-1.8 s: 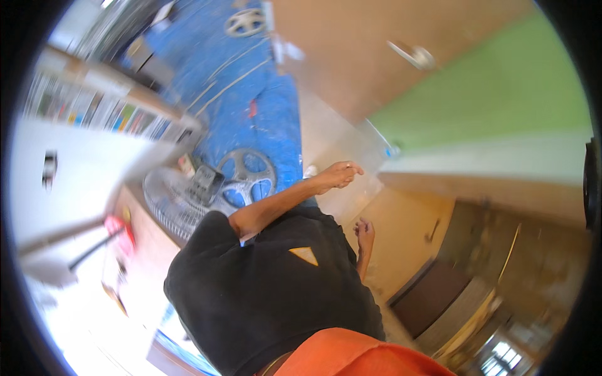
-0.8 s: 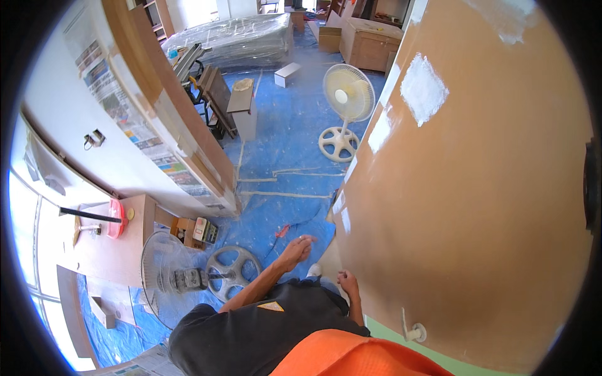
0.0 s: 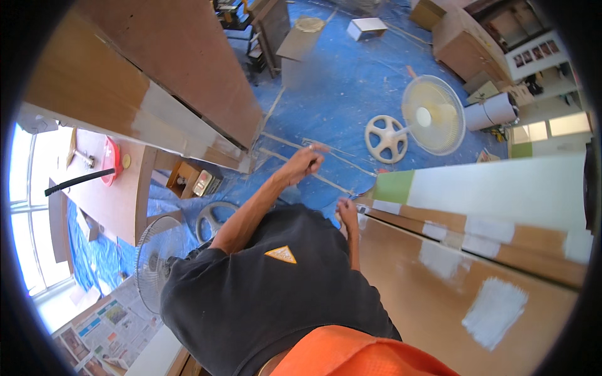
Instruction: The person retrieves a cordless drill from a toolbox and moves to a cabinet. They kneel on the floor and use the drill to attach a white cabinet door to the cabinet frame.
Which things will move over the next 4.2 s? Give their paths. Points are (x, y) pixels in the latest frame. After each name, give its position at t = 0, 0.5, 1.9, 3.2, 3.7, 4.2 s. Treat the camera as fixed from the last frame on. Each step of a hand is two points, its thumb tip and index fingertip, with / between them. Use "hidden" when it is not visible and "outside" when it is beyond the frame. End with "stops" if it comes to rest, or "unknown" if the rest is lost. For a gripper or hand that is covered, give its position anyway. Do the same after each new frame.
curled dark brown edge-banding strip: hidden hidden (134, 14) (134, 14) (134, 14) (120, 37)
left hand: (316, 158)/(325, 152) (270, 105)/(275, 96) (261, 21)/(266, 21) (229, 25)/(233, 28) (231, 31)/(235, 34) (227, 32)/(232, 35)
right hand: (339, 202)/(339, 199) (339, 142)/(339, 141) (315, 53)/(313, 54) (154, 26)/(151, 28) (122, 55)/(115, 58) (116, 67)/(116, 71)

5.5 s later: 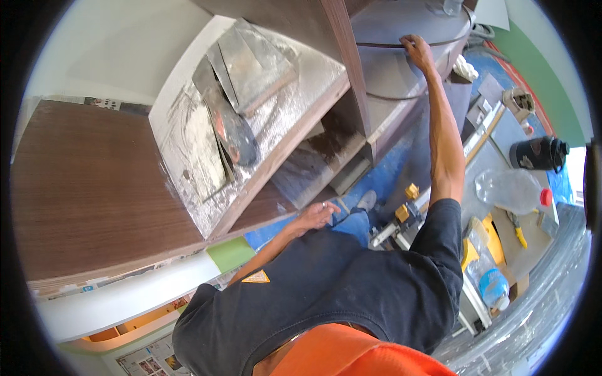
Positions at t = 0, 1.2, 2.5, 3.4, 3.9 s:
curled dark brown edge-banding strip: (393, 46) (419, 82) hidden hidden hidden
left hand: (334, 210)/(339, 212) (324, 230)/(329, 234) (251, 233)/(250, 239) (237, 246)/(243, 245) (233, 240)/(239, 238)
right hand: (404, 37)/(403, 34) (366, 213)/(371, 205) (284, 296)/(290, 294) (305, 283)/(308, 280) (295, 264)/(298, 261)

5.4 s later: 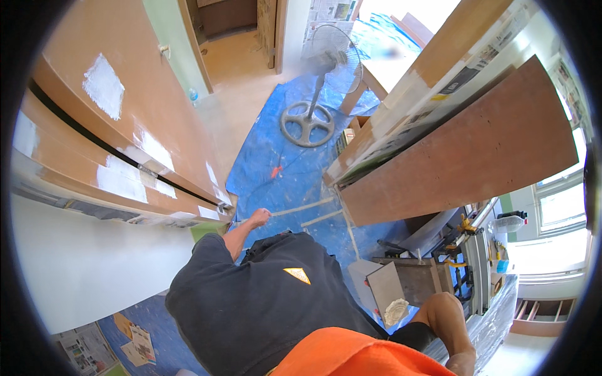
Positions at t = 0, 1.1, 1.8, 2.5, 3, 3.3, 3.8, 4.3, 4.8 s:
left hand: (267, 214)/(271, 215) (264, 209)/(268, 211) (251, 212)/(254, 214) (238, 176)/(241, 179) (208, 83)/(210, 84) (217, 74)/(219, 75) (226, 55)/(227, 58) (259, 37)/(260, 40) (282, 31)/(282, 34)
right hand: outside (449, 353)/(445, 345) (334, 163)/(335, 156) (287, 109)/(283, 104) (271, 53)/(272, 52) (268, 53)/(268, 53) (278, 21)/(279, 21) (310, 23)/(312, 24) (333, 16)/(336, 17)

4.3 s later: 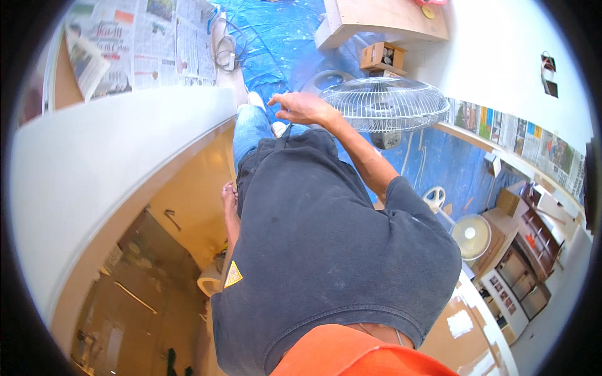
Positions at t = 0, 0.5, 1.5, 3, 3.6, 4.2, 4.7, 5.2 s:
left hand: (231, 184)/(232, 179) (207, 139)/(210, 136) (202, 20)/(207, 20) outside unknown
right hand: (278, 115)/(271, 104) (229, 35)/(226, 28) outside unknown

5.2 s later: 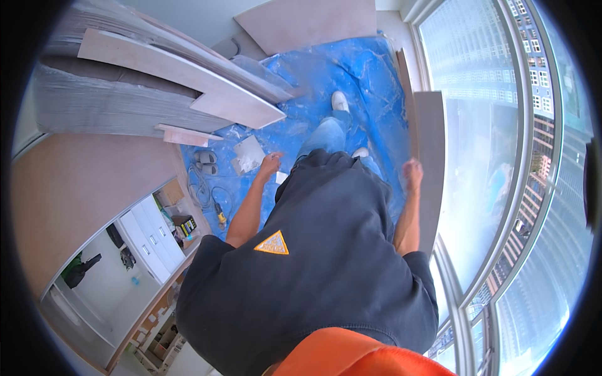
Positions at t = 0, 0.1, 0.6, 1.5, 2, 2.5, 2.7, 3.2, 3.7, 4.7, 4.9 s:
left hand: (278, 155)/(283, 154) (274, 139)/(279, 139) (267, 118)/(272, 118) (327, 158)/(331, 158) (335, 166)/(338, 163) (332, 193)/(333, 187) (344, 206)/(342, 201) (340, 205)/(338, 201) (294, 241)/(294, 238) (239, 283)/(238, 281) (239, 282)/(238, 280)
right hand: (411, 162)/(410, 159) (400, 162)/(398, 160) (414, 111)/(412, 112) (399, 28)/(397, 31) (376, 25)/(376, 29) (316, 56)/(317, 57) (292, 88)/(293, 87) (269, 119)/(271, 118) (216, 200)/(219, 198) (208, 235)/(208, 233) (207, 238)/(208, 236)

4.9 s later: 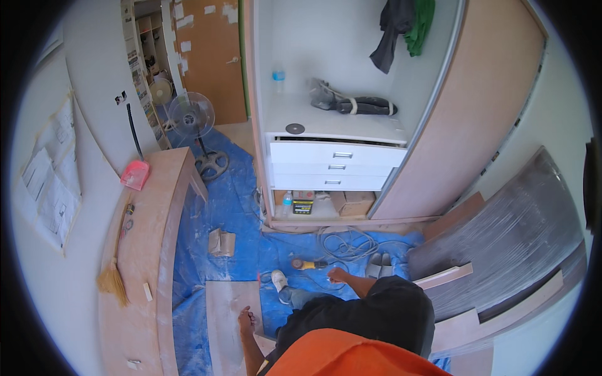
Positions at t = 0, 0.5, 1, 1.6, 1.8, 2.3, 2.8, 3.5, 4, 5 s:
left hand: (246, 309)/(248, 305) (218, 283)/(220, 280) (208, 269)/(213, 269) (185, 215)/(189, 215) (188, 209)/(191, 210) (192, 172)/(195, 174) (203, 157)/(205, 159) (222, 126)/(223, 128) (228, 132)/(230, 134) (217, 123)/(219, 124)
right hand: (326, 274)/(327, 277) (287, 239)/(288, 241) (276, 228)/(276, 231) (250, 183)/(251, 185) (254, 191)/(255, 193) (246, 148)/(246, 150) (242, 124)/(242, 128) (249, 104)/(250, 106) (261, 109)/(261, 111) (238, 101)/(238, 103)

